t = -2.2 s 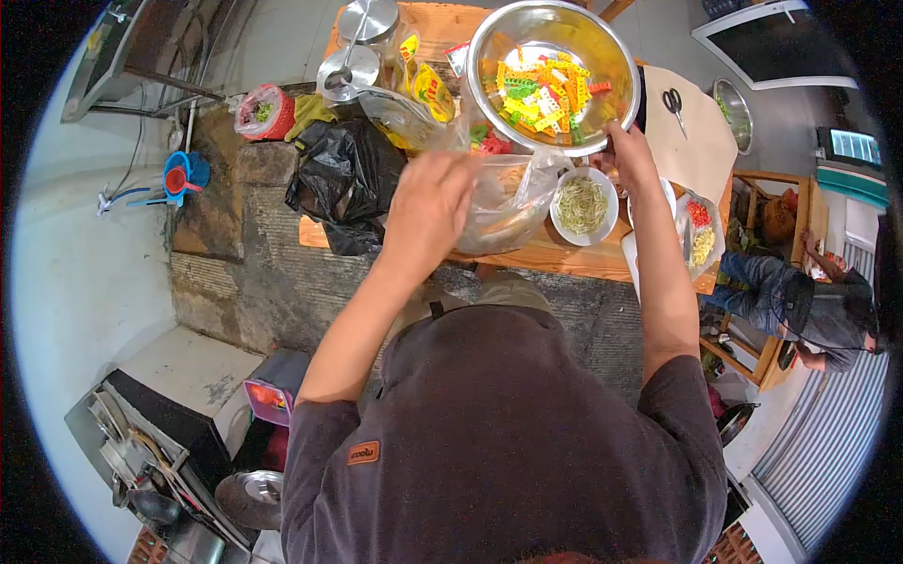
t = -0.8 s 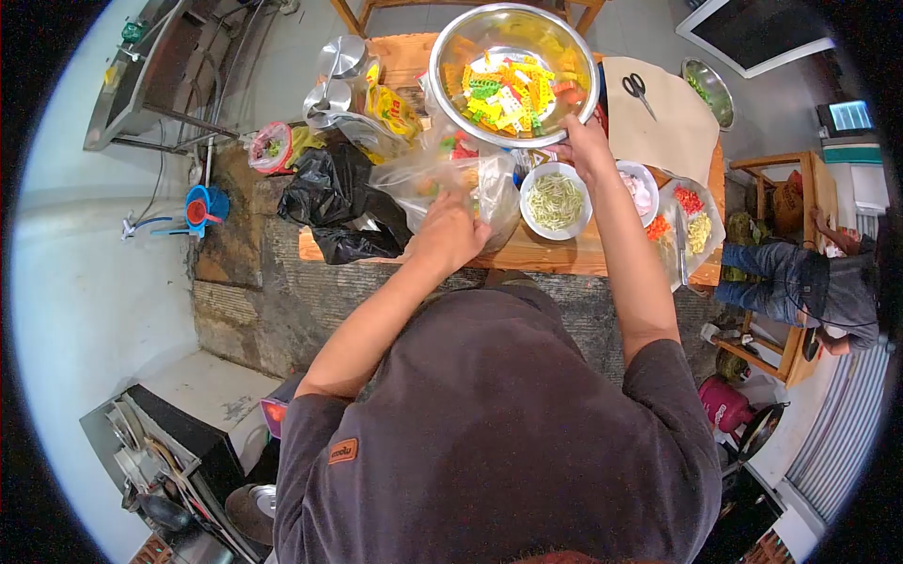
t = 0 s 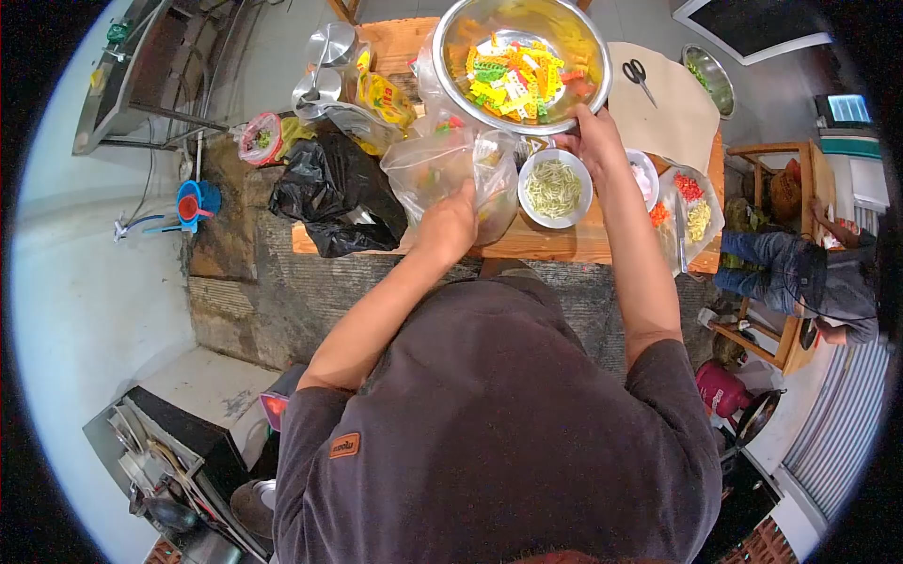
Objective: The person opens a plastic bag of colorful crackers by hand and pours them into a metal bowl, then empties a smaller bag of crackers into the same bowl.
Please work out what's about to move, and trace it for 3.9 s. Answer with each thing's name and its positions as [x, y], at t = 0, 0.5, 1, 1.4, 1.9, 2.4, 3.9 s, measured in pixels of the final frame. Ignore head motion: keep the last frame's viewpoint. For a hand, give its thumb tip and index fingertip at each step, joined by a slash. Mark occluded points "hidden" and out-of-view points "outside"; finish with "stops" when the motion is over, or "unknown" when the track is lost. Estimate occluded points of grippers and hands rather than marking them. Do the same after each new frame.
left hand: [469, 215]/[467, 199] [500, 243]/[490, 215] [453, 213]/[441, 181] [435, 235]/[437, 220] [409, 172]/[411, 158] [436, 179]/[429, 147] [459, 179]/[451, 173]
right hand: [572, 104]/[573, 95] [554, 108]/[552, 107] [562, 112]/[557, 109] [561, 105]/[557, 103] [562, 103]/[559, 101] [560, 95]/[558, 97] [556, 106]/[546, 114]

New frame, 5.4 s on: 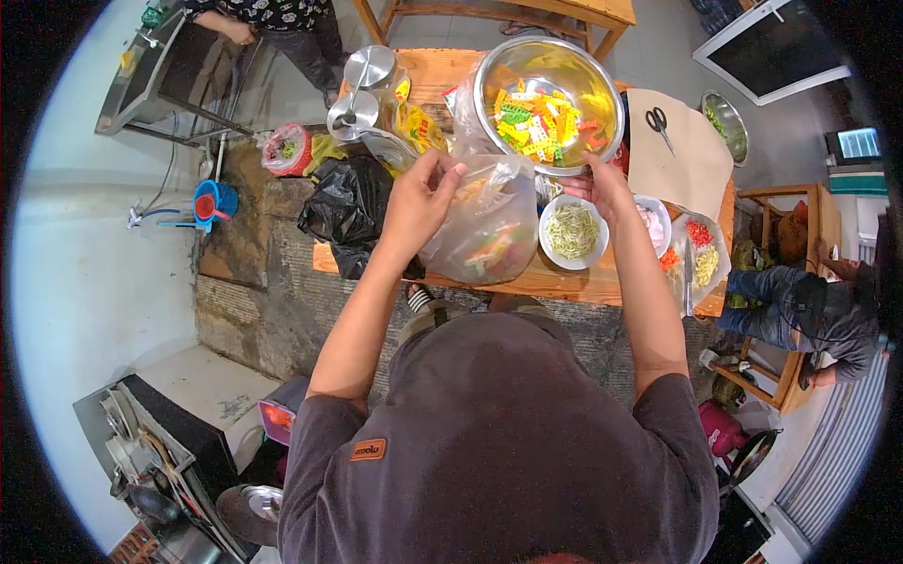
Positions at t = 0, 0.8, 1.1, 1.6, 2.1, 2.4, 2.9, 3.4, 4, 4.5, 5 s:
small clear bag of pale round crackers: [473, 190] [449, 163] [440, 149] [426, 144] [433, 142] [445, 166] [529, 338] [538, 364] [519, 325] [499, 307] [467, 267]
left hand: [462, 169]/[450, 175] [419, 142]/[414, 143] [392, 118]/[390, 122] [362, 90]/[359, 101] [358, 95]/[358, 107] [354, 109]/[353, 111] [544, 208]/[534, 206] [588, 285]/[582, 275] [563, 306]/[555, 321] [532, 284]/[524, 301] [466, 222]/[452, 225]
right hand: [585, 153]/[575, 159] [586, 149]/[578, 154] [585, 151]/[574, 163] [601, 150]/[589, 163] [618, 162]/[609, 174] [637, 167]/[650, 161] [593, 359]/[604, 314] [597, 387]/[602, 370] [563, 336]/[570, 340] [534, 302]/[534, 309] [521, 230]/[534, 236]

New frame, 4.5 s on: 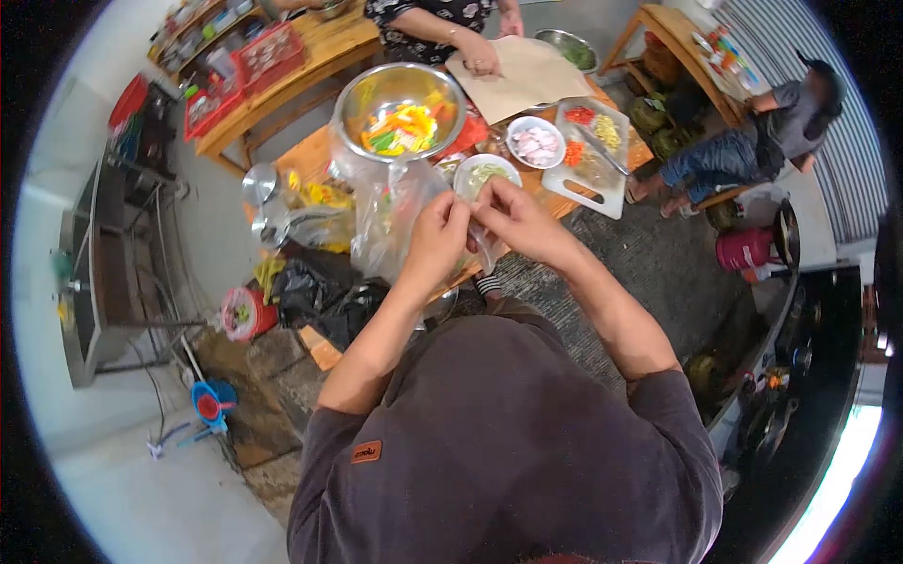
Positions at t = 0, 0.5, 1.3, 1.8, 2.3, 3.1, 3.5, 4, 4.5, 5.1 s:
small clear bag of pale round crackers: [459, 233] [413, 217] [432, 143] [431, 109] [437, 105] [444, 108] [443, 104] [444, 102] stops
left hand: [465, 198]/[472, 216] [387, 181]/[383, 198] [467, 184]/[396, 157] [465, 120]/[437, 138] [449, 109]/[444, 107] [427, 118]/[443, 114] [430, 115]/[441, 110] [436, 111]/[444, 108] [427, 109]/[435, 106] [424, 109]/[435, 102]
right hand: [476, 206]/[482, 214] [424, 162]/[438, 164] [387, 63]/[382, 76] [433, 122]/[423, 114] [433, 110]/[435, 115] [428, 105]/[433, 111] [430, 103]/[435, 106] [430, 99]/[428, 101] [429, 97]/[429, 99] [450, 96]/[441, 94]

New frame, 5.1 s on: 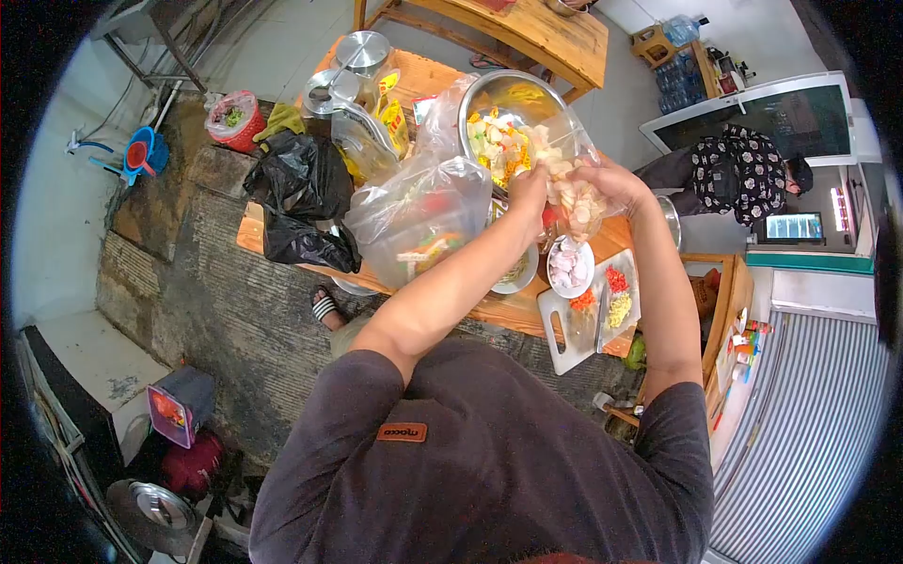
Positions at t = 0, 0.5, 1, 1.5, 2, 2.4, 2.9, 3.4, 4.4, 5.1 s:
large clear plastic bag: [419, 220] [419, 220] [419, 220] [419, 220] [419, 220] [419, 220] [419, 220] [419, 220] [419, 220] [433, 233]
small clear bag of pale round crackers: [569, 180] [570, 183] [582, 182] [588, 188] [580, 192] [575, 191] [575, 193] [575, 194] [603, 183] [562, 133]
left hand: [545, 163]/[557, 167] [545, 162]/[556, 174] [576, 159]/[564, 148] [581, 168]/[571, 160] [564, 178]/[571, 188] [560, 178]/[569, 185] [561, 182]/[566, 187] [557, 177]/[566, 179] [592, 172]/[582, 136] [450, 216]/[444, 195]
right hand: [573, 178]/[567, 166] [574, 181]/[568, 170] [584, 190]/[582, 167] [617, 158]/[598, 155] [577, 172]/[577, 169] [570, 172]/[569, 174] [572, 175]/[576, 169] [575, 176]/[575, 171] [616, 187]/[613, 163] [604, 127]/[582, 104]

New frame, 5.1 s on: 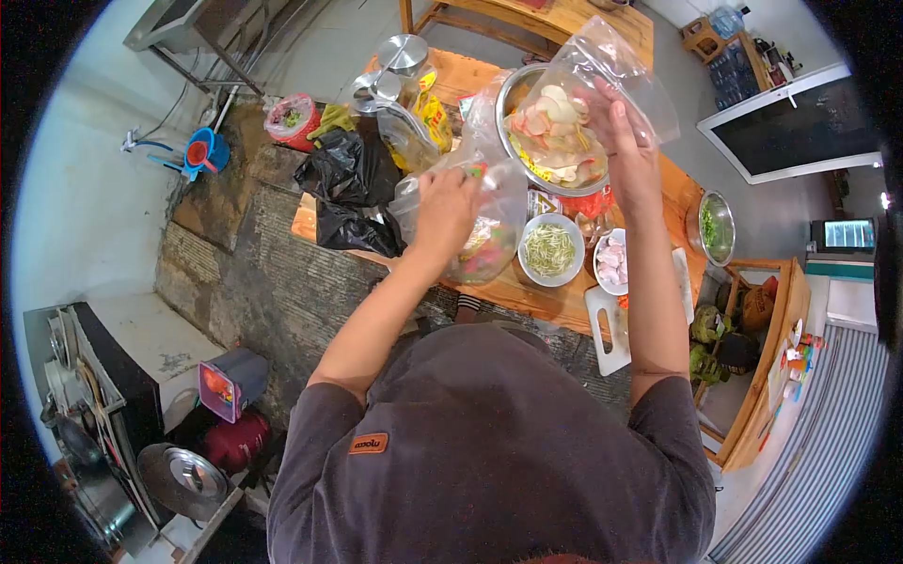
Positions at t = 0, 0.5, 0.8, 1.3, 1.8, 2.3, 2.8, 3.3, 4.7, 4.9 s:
large clear plastic bag: [473, 221] [450, 221] [448, 210] [457, 206] [456, 207] [458, 208] [459, 202] [452, 214] stops
small clear bag of pale round crackers: [576, 113] [475, 169] [475, 181] [466, 220] [464, 224] hidden hidden hidden hidden hidden
small clear bag of colorful flower-shaped crackers: hidden hidden hidden [462, 179] [462, 179] [462, 179] [462, 179] [442, 198] [449, 205] [451, 196]
left hand: [483, 202]/[477, 182] [511, 257]/[508, 227] [477, 249]/[474, 223] [471, 257]/[476, 243] [472, 260]/[473, 248] [469, 260]/[466, 248] [464, 260]/[467, 242] [466, 264]/[470, 249] [460, 257]/[464, 242] [458, 258]/[463, 241]
right hand: [616, 103]/[596, 84] [495, 163]/[474, 156] [494, 164]/[477, 158] [494, 227]/[488, 226] [485, 223]/[466, 203] [484, 188]/[484, 180] [483, 204]/[468, 204] [459, 208]/[444, 182] [475, 215]/[445, 186] [473, 206]/[450, 175]

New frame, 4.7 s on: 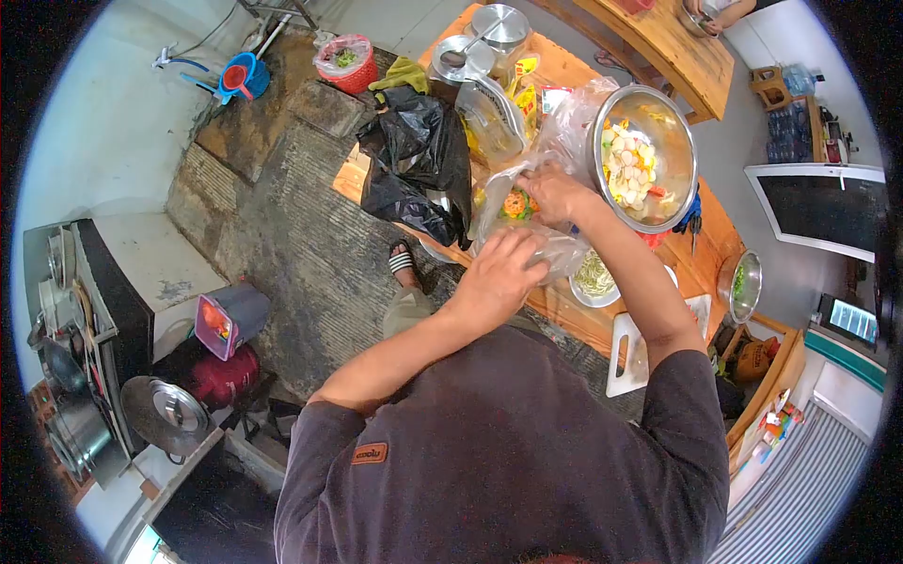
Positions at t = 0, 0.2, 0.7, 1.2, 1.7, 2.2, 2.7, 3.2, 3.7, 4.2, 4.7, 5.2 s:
large clear plastic bag: [525, 226] [526, 219] [537, 220] [538, 224] [537, 226] [550, 224] [556, 223] [561, 219] [552, 221] [569, 233] [602, 286] hidden
small clear bag of colorful flower-shaped crackers: [518, 204] [524, 197] [527, 202] [531, 204] [536, 201] [545, 198] [537, 203] [549, 186] [590, 153] [623, 145] [664, 202] [613, 334]
left hand: [534, 279]/[543, 264] [532, 278]/[542, 263] [534, 274]/[540, 261] [528, 266]/[528, 254] [523, 279]/[519, 267] [527, 273]/[523, 263] [529, 262]/[528, 253] [533, 250]/[527, 241] [531, 263]/[526, 255] [560, 251]/[544, 217] [606, 197]/[600, 174] [586, 266]/[582, 268]
right hand: [541, 222]/[517, 182] [543, 213]/[526, 174] [549, 217]/[526, 180] [558, 221]/[534, 183] [560, 221]/[527, 183] [566, 204]/[516, 175] [553, 182]/[518, 173] [548, 204]/[532, 152] [605, 131]/[596, 103] [683, 130]/[651, 117] [710, 224]/[675, 191] [646, 311]/[619, 277]

